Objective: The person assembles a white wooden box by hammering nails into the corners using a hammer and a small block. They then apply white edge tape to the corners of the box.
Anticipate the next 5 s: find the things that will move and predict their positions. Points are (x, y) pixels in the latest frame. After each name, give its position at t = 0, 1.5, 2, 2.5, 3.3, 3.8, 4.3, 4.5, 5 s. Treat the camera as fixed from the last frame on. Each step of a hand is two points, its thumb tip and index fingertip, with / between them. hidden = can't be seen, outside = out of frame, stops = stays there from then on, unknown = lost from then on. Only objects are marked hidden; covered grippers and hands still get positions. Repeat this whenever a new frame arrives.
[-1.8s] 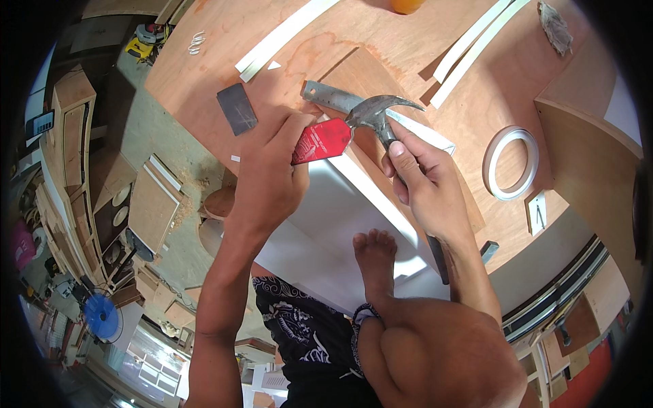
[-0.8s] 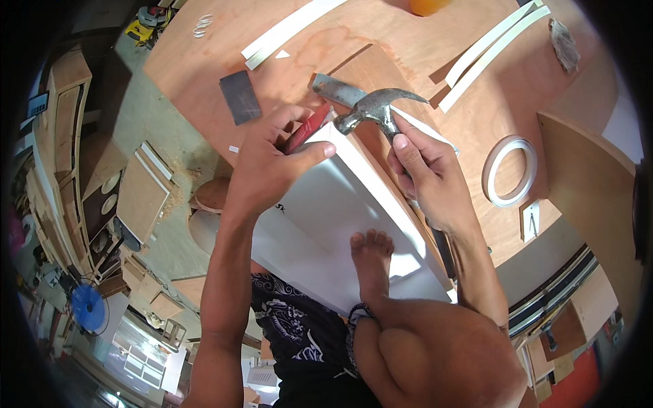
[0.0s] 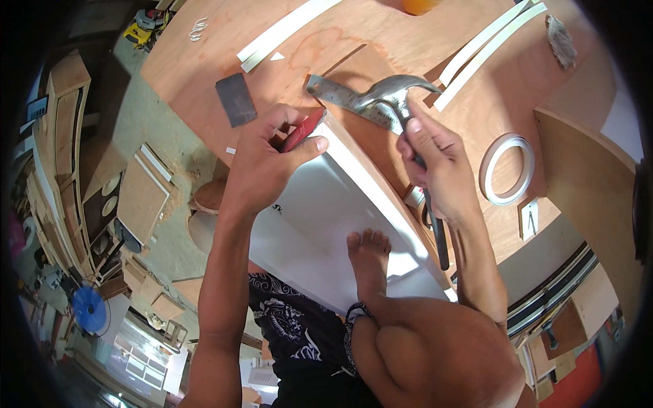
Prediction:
claw hammer: (410, 128) (397, 177) (378, 177) (415, 153) (420, 121) (391, 169) (409, 128) (411, 128) (395, 132)
red and steel plane blade: (300, 133) (303, 99) (312, 91) (308, 109) (314, 110) (319, 107) (315, 107) stops
left hand: (325, 142)/(312, 130) (321, 100)/(336, 130) (324, 91)/(338, 130) (334, 135)/(335, 130) (336, 148)/(317, 116) (328, 151)/(312, 119) (333, 150)/(317, 117) (334, 142)/(316, 116) (331, 142)/(319, 119)
right hand: (404, 125)/(390, 106) (402, 191)/(376, 151) (395, 196)/(351, 152) (408, 174)/(406, 151) (416, 139)/(415, 104) (393, 177)/(355, 135) (403, 153)/(405, 111) (414, 123)/(408, 104) (393, 136)/(391, 112)

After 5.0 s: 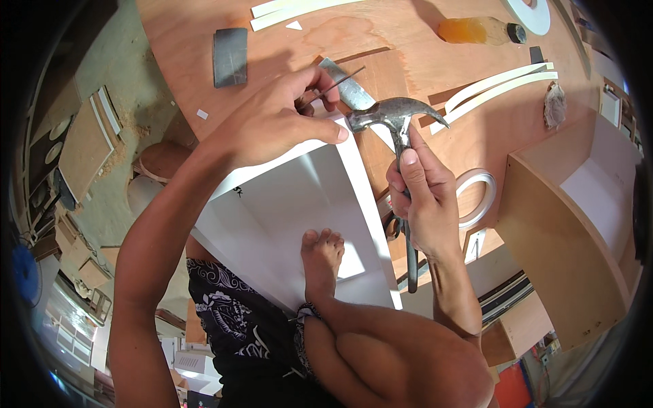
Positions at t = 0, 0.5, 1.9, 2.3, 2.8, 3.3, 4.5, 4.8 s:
claw hammer: (402, 145) (423, 194) (450, 175) (432, 167) (407, 172) (395, 135) (392, 185) (384, 182)
red and steel plane blade: (329, 89) (340, 100) (327, 90) (340, 139) (312, 95) (306, 110) (322, 71) (316, 64)
left hand: (338, 136)/(328, 107) (346, 129)/(348, 124) (343, 128)/(347, 124) (319, 144)/(342, 119) (337, 147)/(328, 120) (334, 132)/(318, 118) (340, 75)/(347, 114) (329, 64)/(345, 97)
right hand: (404, 150)/(400, 124) (407, 205)/(408, 176) (436, 192)/(436, 176) (422, 184)/(432, 160) (408, 184)/(409, 149) (403, 139)/(393, 111) (382, 198)/(382, 147) (380, 197)/(373, 139)

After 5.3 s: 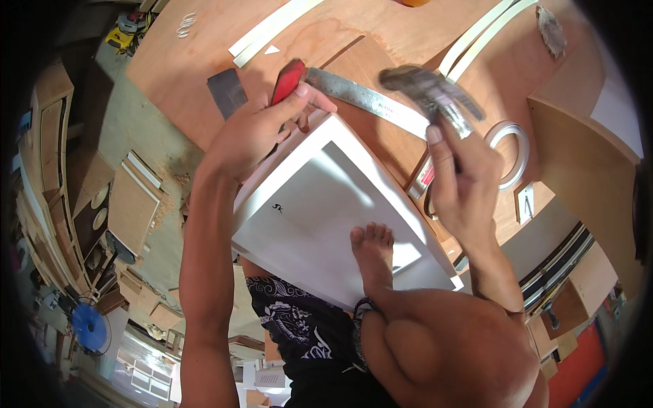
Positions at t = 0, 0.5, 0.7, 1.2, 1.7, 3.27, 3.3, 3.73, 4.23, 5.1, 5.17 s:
claw hammer: (441, 107) (404, 160) (403, 152) (448, 127) (439, 127) stops
red and steel plane blade: (287, 84) (319, 86) (338, 94) (343, 98) (327, 107) (275, 140) (283, 160) (362, 262) (387, 260) (401, 182) (396, 182)
left hand: (308, 87)/(332, 106) (342, 110)/(326, 117) (343, 111)/(337, 118) (344, 121)/(340, 122) (351, 123)/(345, 117) (295, 127)/(300, 127) (289, 133)/(297, 143) (345, 256)/(361, 222) (341, 223)/(345, 218) (378, 185)/(380, 190) (377, 187)/(378, 193)
right hand: (428, 133)/(424, 114) (405, 168)/(401, 136) (405, 163)/(399, 134) (438, 141)/(445, 123) (356, 184)/(377, 146) (357, 258)/(370, 222) (339, 256)/(353, 212) (377, 291)/(358, 254) (408, 293)/(389, 278) (368, 187)/(369, 176) (373, 186)/(375, 179)

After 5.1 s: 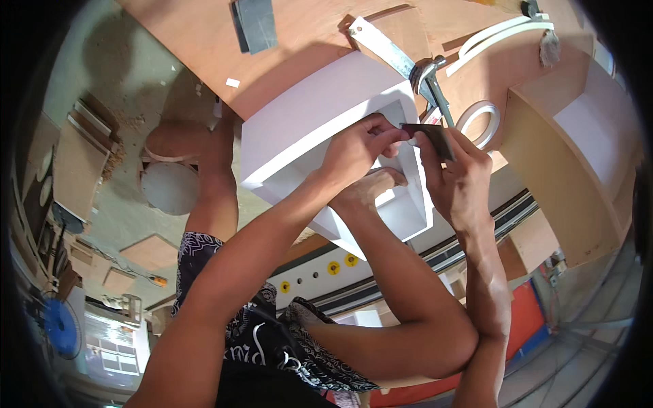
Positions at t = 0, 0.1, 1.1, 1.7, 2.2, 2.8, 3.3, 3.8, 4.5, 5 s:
red and steel plane blade: (428, 138) (424, 136) (439, 153) (436, 136) (436, 128) (434, 129) (425, 115) (431, 121) stops
left hand: (397, 134)/(394, 138) (397, 136)/(393, 141) (408, 141)/(400, 127) (408, 133)/(400, 134) (411, 132)/(403, 136) (412, 134)/(404, 137) (405, 125)/(397, 127) (409, 128)/(398, 131) (408, 127)/(398, 132) (399, 122)/(388, 105)
right hand: (416, 140)/(418, 131) (418, 139)/(419, 133) (435, 153)/(436, 155) (422, 139)/(429, 146) (419, 126)/(435, 143) (419, 126)/(434, 141) (413, 113)/(429, 125) (413, 114)/(429, 129) (411, 106)/(423, 116) (418, 115)/(430, 124)

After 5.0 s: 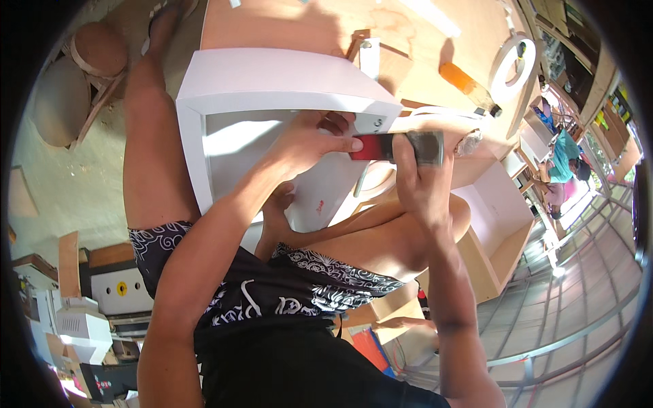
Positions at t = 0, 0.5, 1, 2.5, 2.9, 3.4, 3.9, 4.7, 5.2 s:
red and steel plane blade: (396, 148) (483, 180) (492, 183) (486, 158) (478, 145) (476, 148) (471, 139) (409, 351) (372, 358)
left hand: (358, 139)/(351, 120) (377, 99)/(368, 97) (346, 121)/(346, 109) (125, 45)/(124, 50) (131, 83)/(131, 78) (135, 59)/(138, 53) (141, 51)/(147, 48) outside outside
right hand: (402, 140)/(401, 152) (492, 181)/(480, 176) (504, 187)/(489, 182) (497, 162)/(477, 151) (491, 150)/(471, 140) (489, 151)/(471, 140) (484, 145)/(464, 137) (409, 361)/(395, 351) (218, 398)/(218, 399)

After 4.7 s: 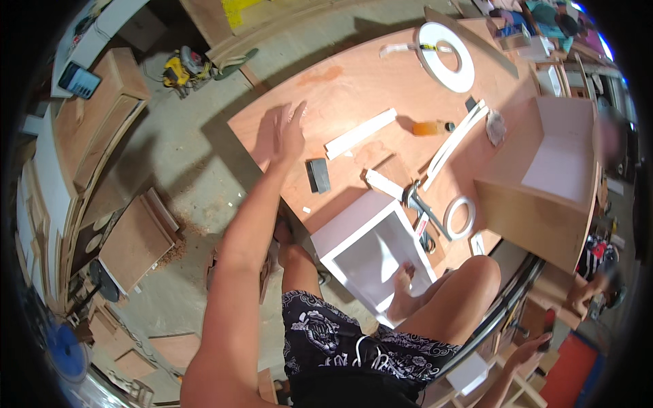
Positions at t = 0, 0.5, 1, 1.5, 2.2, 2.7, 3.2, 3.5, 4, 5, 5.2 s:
red and steel plane blade: (547, 328) (522, 353) (498, 372) (431, 381) (353, 395) (347, 390) (336, 395) (335, 384) (359, 376) (417, 303) (398, 322)
dark gray sandpaper block: (318, 175) (318, 175) (318, 175) (318, 175) (318, 175) (318, 175) (318, 175) (318, 175) (324, 182) (336, 187) (322, 184)
left hand: (302, 127)/(303, 110) (279, 209)/(281, 202) (296, 211)/(297, 209) (323, 173)/(322, 171) (280, 194)/(275, 181) (306, 161)/(289, 164) (261, 187)/(258, 178) (292, 161)/(276, 157) (311, 161)/(299, 159) (314, 178)/(317, 169) (296, 165)/(299, 156)
right hand: (548, 336)/(538, 336) outside (499, 370)/(494, 366) (438, 375)/(437, 372) (351, 392)/(349, 389) (348, 386)/(341, 387) (336, 388)/(330, 387) (336, 382)/(331, 381) (357, 374)/(354, 373) (418, 294)/(422, 284) (397, 317)/(404, 305)

